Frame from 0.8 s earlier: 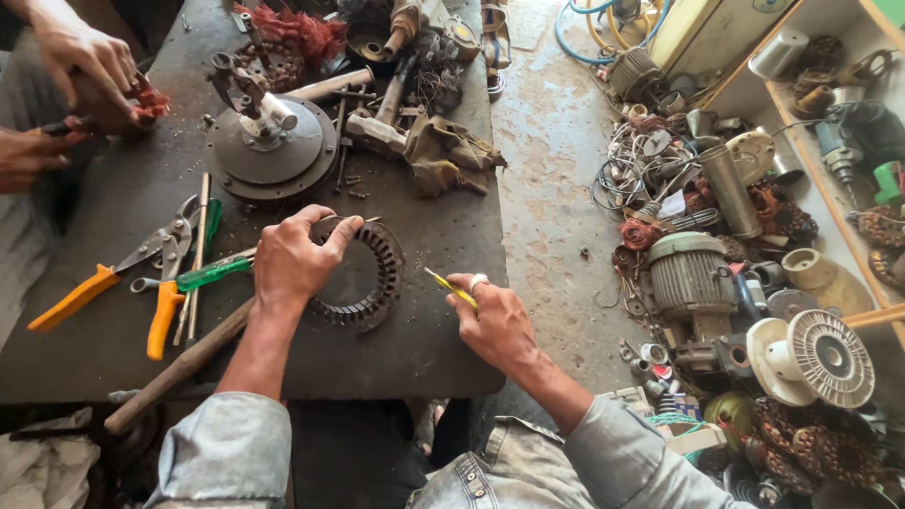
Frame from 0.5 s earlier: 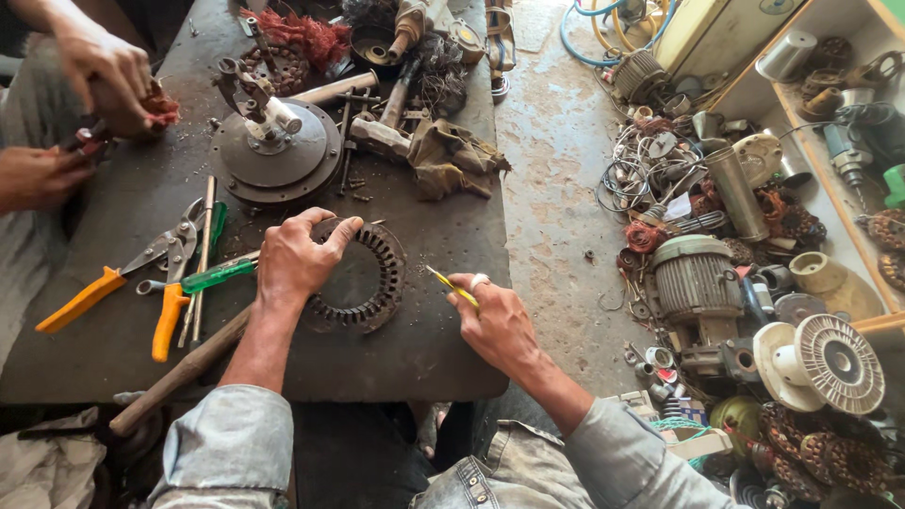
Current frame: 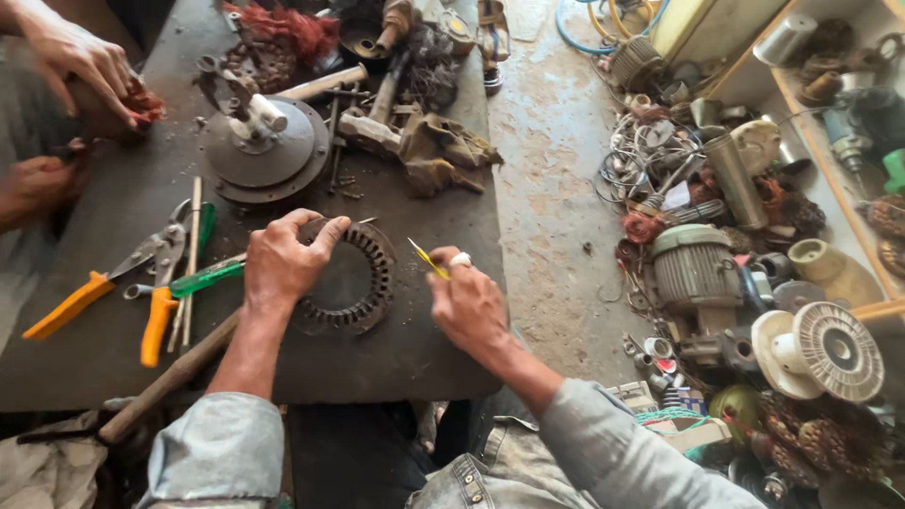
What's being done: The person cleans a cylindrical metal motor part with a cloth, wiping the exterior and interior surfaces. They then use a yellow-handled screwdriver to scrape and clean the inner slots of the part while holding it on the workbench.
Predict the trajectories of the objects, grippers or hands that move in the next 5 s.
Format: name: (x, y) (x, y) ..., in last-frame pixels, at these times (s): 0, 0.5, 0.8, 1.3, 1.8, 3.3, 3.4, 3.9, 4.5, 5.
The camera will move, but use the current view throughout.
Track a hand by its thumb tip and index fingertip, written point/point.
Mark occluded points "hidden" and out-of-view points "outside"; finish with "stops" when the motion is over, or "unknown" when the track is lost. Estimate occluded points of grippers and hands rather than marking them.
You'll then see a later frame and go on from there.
slotted metal stator ring: (341, 277) (350, 287) (347, 294) (337, 291) (338, 294) (375, 302) (371, 291) (368, 267) (336, 317) (335, 322)
small yellow-handled screwdriver: (431, 264) (478, 321) (502, 366) (505, 372) (473, 337) (422, 283) (427, 275) (491, 304) (422, 348) (420, 338)
left hand: (345, 220)/(320, 219) (356, 239)/(326, 236) (349, 248)/(315, 240) (329, 236)/(298, 236) (333, 241)/(302, 238) (380, 269)/(392, 269) (366, 247)/(372, 254) (351, 206)/(321, 246) (306, 314)/(300, 319) (306, 323)/(297, 331)
right hand: (435, 274)/(438, 258) (477, 330)/(477, 315) (498, 371)/(497, 357) (501, 380)/(501, 365) (472, 346)/(471, 327) (428, 282)/(418, 278) (438, 278)/(428, 272) (503, 313)/(497, 304) (421, 352)/(419, 340) (412, 340)/(410, 326)

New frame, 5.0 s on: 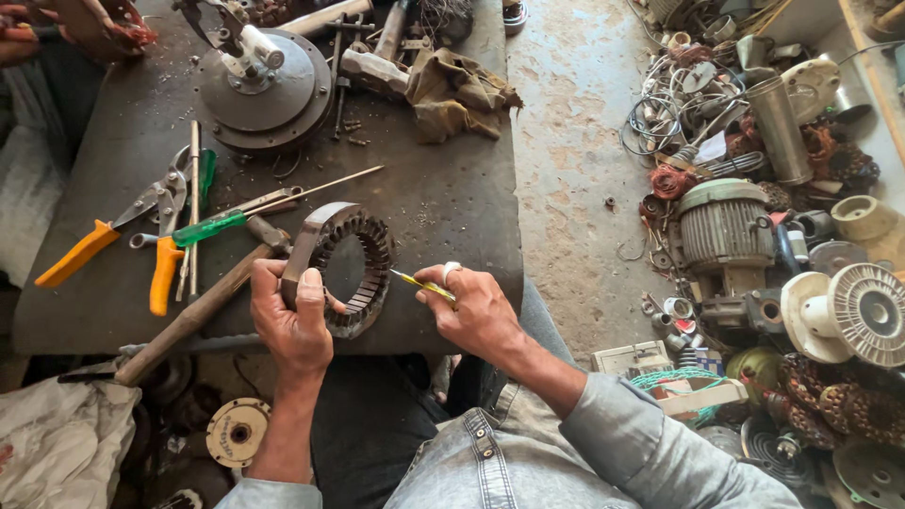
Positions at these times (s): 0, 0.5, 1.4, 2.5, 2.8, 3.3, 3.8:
slotted metal stator ring: (341, 270) (373, 256) (351, 261) (357, 256) (362, 259) (349, 257) (366, 257)
small yellow-handled screwdriver: (430, 288) (428, 287) (425, 283) (413, 283) stops
left hand: (311, 271)/(302, 278) (388, 263)/(365, 274) (315, 241)/(314, 255) (334, 243)/(330, 243) (342, 245)/(339, 246) (303, 239)/(311, 240) (347, 222)/(345, 235)
right hand: (421, 291)/(419, 276) (420, 302)/(423, 289) (431, 296)/(421, 279) (429, 299)/(418, 289) (427, 313)/(420, 300) (432, 310)/(411, 289) (420, 298)/(410, 290)

